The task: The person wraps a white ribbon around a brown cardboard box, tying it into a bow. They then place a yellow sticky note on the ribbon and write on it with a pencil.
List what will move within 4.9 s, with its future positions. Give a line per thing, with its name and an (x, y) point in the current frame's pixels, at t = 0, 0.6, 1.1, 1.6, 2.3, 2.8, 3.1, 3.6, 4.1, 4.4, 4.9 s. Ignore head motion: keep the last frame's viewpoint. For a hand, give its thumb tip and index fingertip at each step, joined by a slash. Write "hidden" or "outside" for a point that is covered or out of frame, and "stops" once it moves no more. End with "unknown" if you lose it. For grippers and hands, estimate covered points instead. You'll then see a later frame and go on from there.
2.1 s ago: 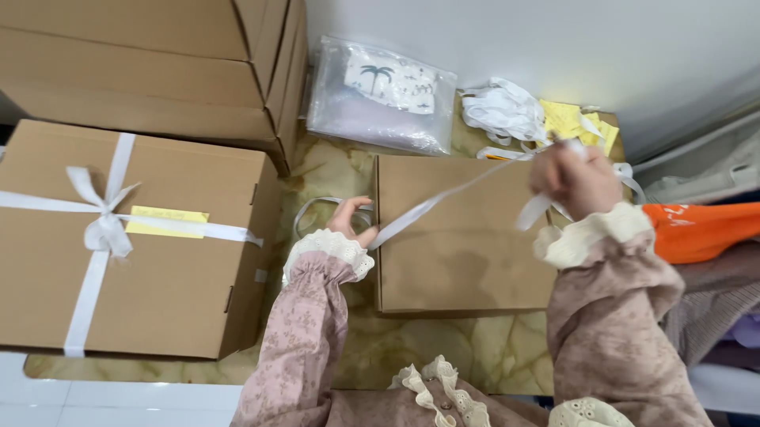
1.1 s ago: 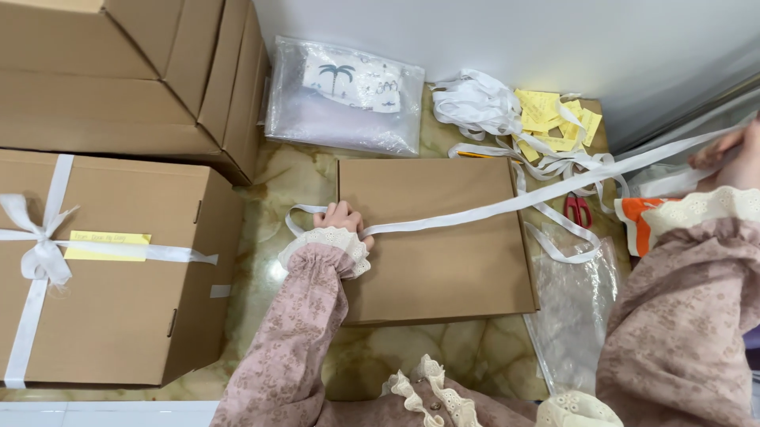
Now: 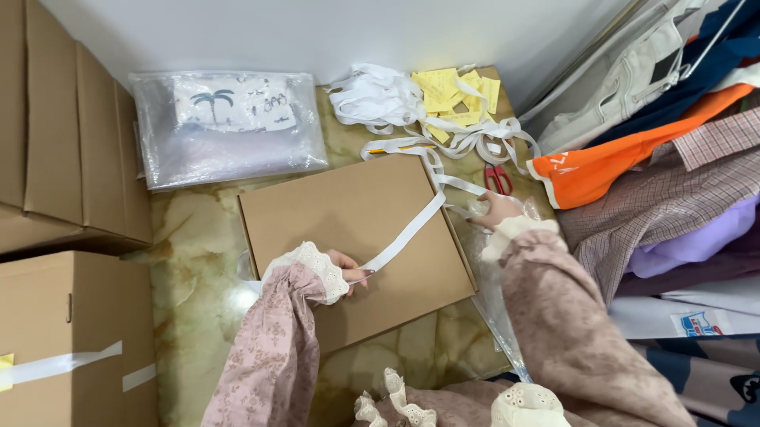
long white ribbon: (410, 231) (400, 218) (400, 214) (397, 216) (404, 212) (406, 193) (430, 185) (397, 154) (376, 208) (351, 207) (331, 208)
left hand: (369, 275)/(363, 287) (351, 249)/(350, 263) (346, 239)/(347, 251) (341, 235)/(346, 243) (330, 224)/(343, 228) (314, 207)/(329, 199) (293, 174)/(306, 164) (260, 100)/(272, 81) (373, 126)/(387, 96) (330, 153)/(350, 153) (275, 202)/(269, 215)
right hand: (467, 220)/(476, 202) (493, 208)/(490, 205) (486, 192)/(489, 190) (523, 156)/(520, 150) (633, 40)/(630, 31) outside (519, 85)/(487, 58) (425, 73)/(397, 60) (342, 191)/(319, 159) (336, 180)/(330, 209) (351, 181)/(350, 213)

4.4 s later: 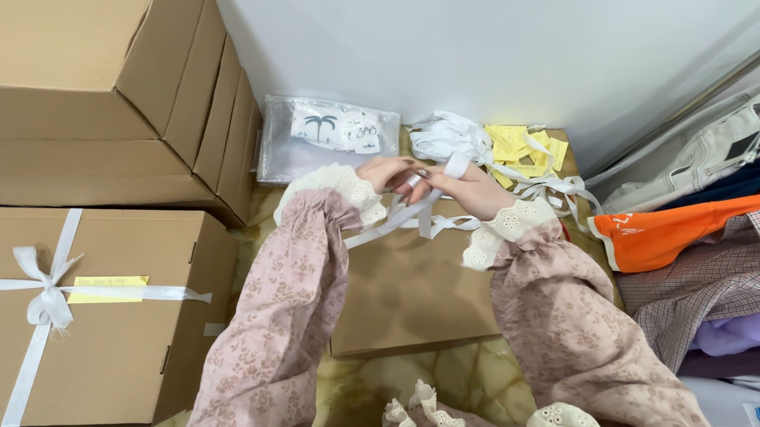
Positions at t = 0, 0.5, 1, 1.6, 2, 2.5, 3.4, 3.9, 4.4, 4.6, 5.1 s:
long white ribbon: (422, 208) (404, 206) (380, 215) (420, 224) (397, 220) (379, 232) (389, 249) (406, 251) (408, 261) (406, 270) (409, 260)
left hand: (411, 165)/(425, 169) (358, 197)/(352, 205) (236, 223)/(224, 229) (403, 228)/(402, 230) (349, 256)/(346, 267) (366, 318)/(360, 328) (385, 340)/(378, 334) (350, 385)/(342, 386) (365, 422)/(362, 421) outside (399, 411)/(397, 400)
right hand: (420, 177)/(409, 200) (428, 183)/(421, 210) (413, 199)/(414, 225) (406, 212)/(411, 236) (440, 156)/(433, 175) (455, 65)/(445, 83) (386, 271)/(387, 273) (411, 261)/(413, 265) (415, 275)/(415, 278) (411, 287)/(412, 286) (412, 289)/(410, 292)

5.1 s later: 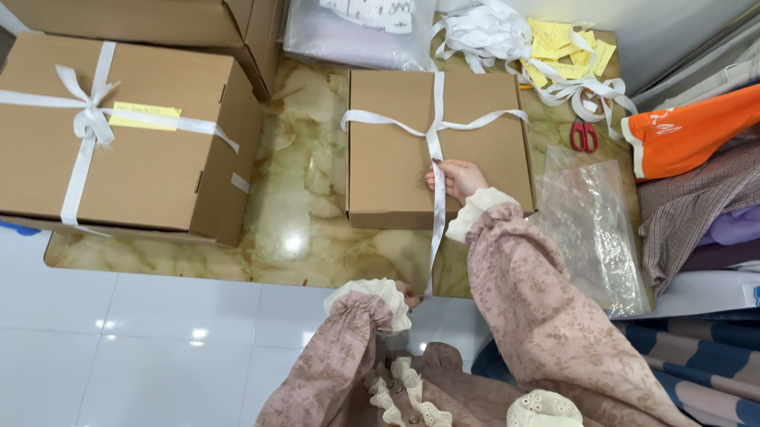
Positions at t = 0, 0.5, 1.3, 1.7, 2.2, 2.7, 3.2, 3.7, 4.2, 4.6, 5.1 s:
flat brown cardboard box: (438, 145) (438, 145) (436, 144) (438, 142) (438, 142) (435, 142) (433, 156) (421, 180) (402, 185) (397, 188) (393, 189)
long white ribbon: (435, 130) (433, 136) (436, 131) (437, 136) (437, 131) (436, 128) (434, 143) (419, 167) (385, 180) (388, 190) (385, 194)
left hand: (410, 269)/(408, 263) (411, 148)/(406, 150) (437, 106)/(431, 109) (434, 105)/(428, 108) (435, 88)/(434, 91) (434, 82)/(436, 70) (436, 92)/(433, 89) (414, 106)/(407, 106) (341, 138)/(330, 144) (329, 163)/(316, 174) (329, 161)/(316, 160)
right hand: (434, 163)/(431, 168) (435, 169)/(434, 173) (441, 185)/(438, 191) (444, 194)/(442, 200) (446, 198)/(443, 205) (444, 197)/(442, 204) (460, 234)/(456, 236) (475, 254)/(473, 255) (481, 209)/(480, 208) (483, 178)/(484, 178) (490, 187)/(490, 186)

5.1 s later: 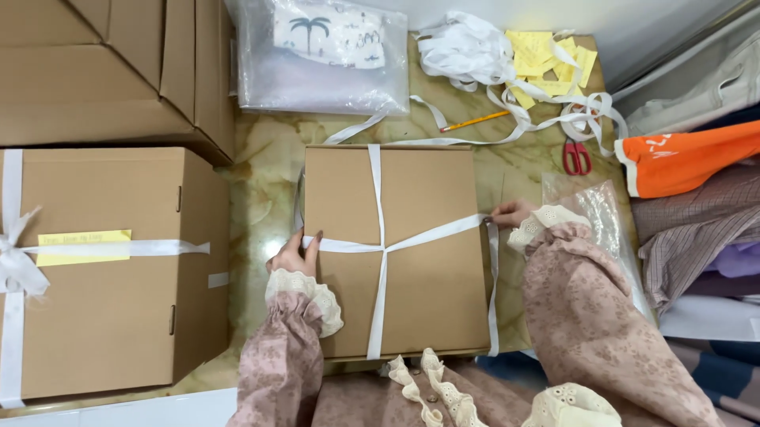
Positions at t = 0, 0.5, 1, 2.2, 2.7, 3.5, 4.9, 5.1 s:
flat brown cardboard box: (394, 247) (392, 245) (393, 247) (401, 240) (407, 211) (447, 209) (425, 232) (425, 232)
long white ribbon: (385, 249) (382, 247) (383, 248) (388, 241) (399, 224) (420, 196) (404, 235) (410, 241)
left hand: (321, 236)/(305, 230) (323, 232)/(308, 231) (323, 232)/(304, 226) (328, 196)/(310, 221) (329, 177)/(316, 194) (291, 207)/(287, 176) (317, 185)/(304, 157) (300, 156)/(288, 120)
right hand: (490, 219)/(489, 217) (500, 224)/(501, 225) (500, 225)/(505, 211) (460, 192)/(476, 203) (491, 162)/(504, 168) (550, 196)/(533, 168) (572, 168)/(570, 149) (598, 132)/(595, 111)

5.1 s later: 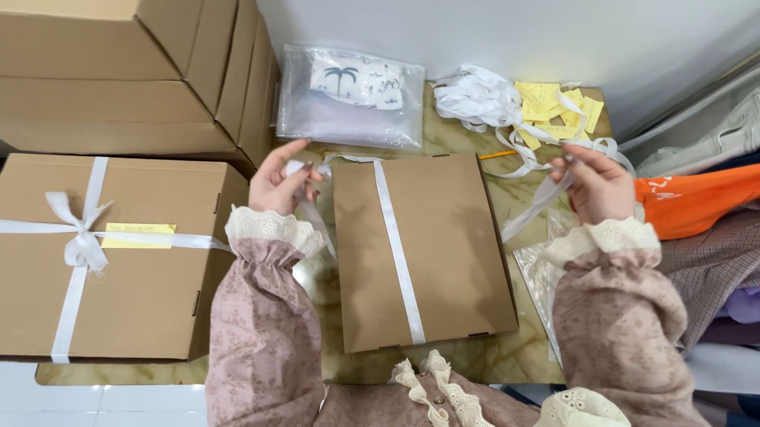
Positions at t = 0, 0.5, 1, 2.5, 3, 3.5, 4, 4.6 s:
long white ribbon: (398, 249) (394, 255) (389, 263) (394, 231) (409, 235) (397, 247) (389, 258) (392, 258)
left hand: (310, 169)/(303, 142) (259, 125)/(258, 97) (290, 120)/(292, 86) (340, 262)/(340, 258) (410, 241)/(407, 242) (393, 259)/(393, 258) (373, 263)/(373, 270) (342, 265)/(343, 271)
right hand: (570, 164)/(566, 146) (576, 83)/(569, 67) (429, 173)/(426, 139) (498, 158)/(479, 170) (427, 198)/(415, 212) (396, 235)/(394, 238) (390, 240)/(389, 252) (398, 270)/(402, 268)

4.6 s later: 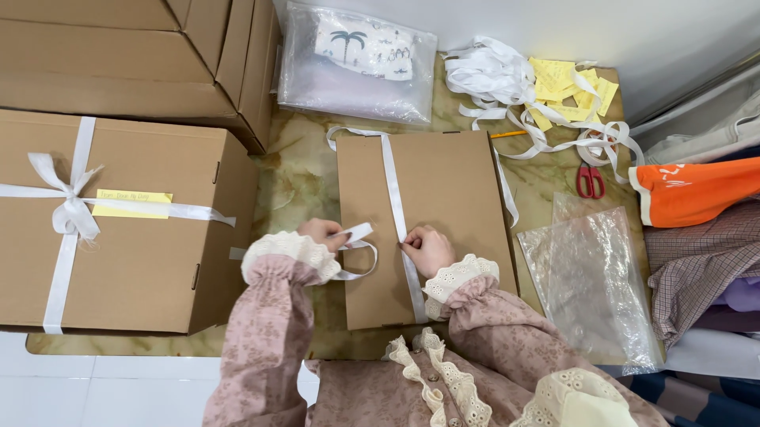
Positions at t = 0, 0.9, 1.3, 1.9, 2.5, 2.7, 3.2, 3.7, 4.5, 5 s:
long white ribbon: (398, 235) (403, 242) (413, 240) (412, 244) (414, 243) (415, 246) (410, 249) stops
left hand: (348, 240)/(348, 246) (394, 244)/(395, 249) (411, 243)/(409, 248) (410, 240)/(403, 251) (395, 247)/(394, 245) (393, 250)/(394, 245) (387, 249)/(387, 252) (379, 250)/(379, 249) (353, 257)/(351, 245) (358, 257)/(357, 249)
right hand: (403, 248)/(407, 245) (409, 254)/(413, 253) (411, 258)/(412, 253) (423, 238)/(420, 248) (516, 225)/(515, 225) (564, 229)/(562, 233) (618, 230)/(612, 235) (614, 227)/(612, 232) (450, 250)/(452, 237) (455, 257)/(455, 244)

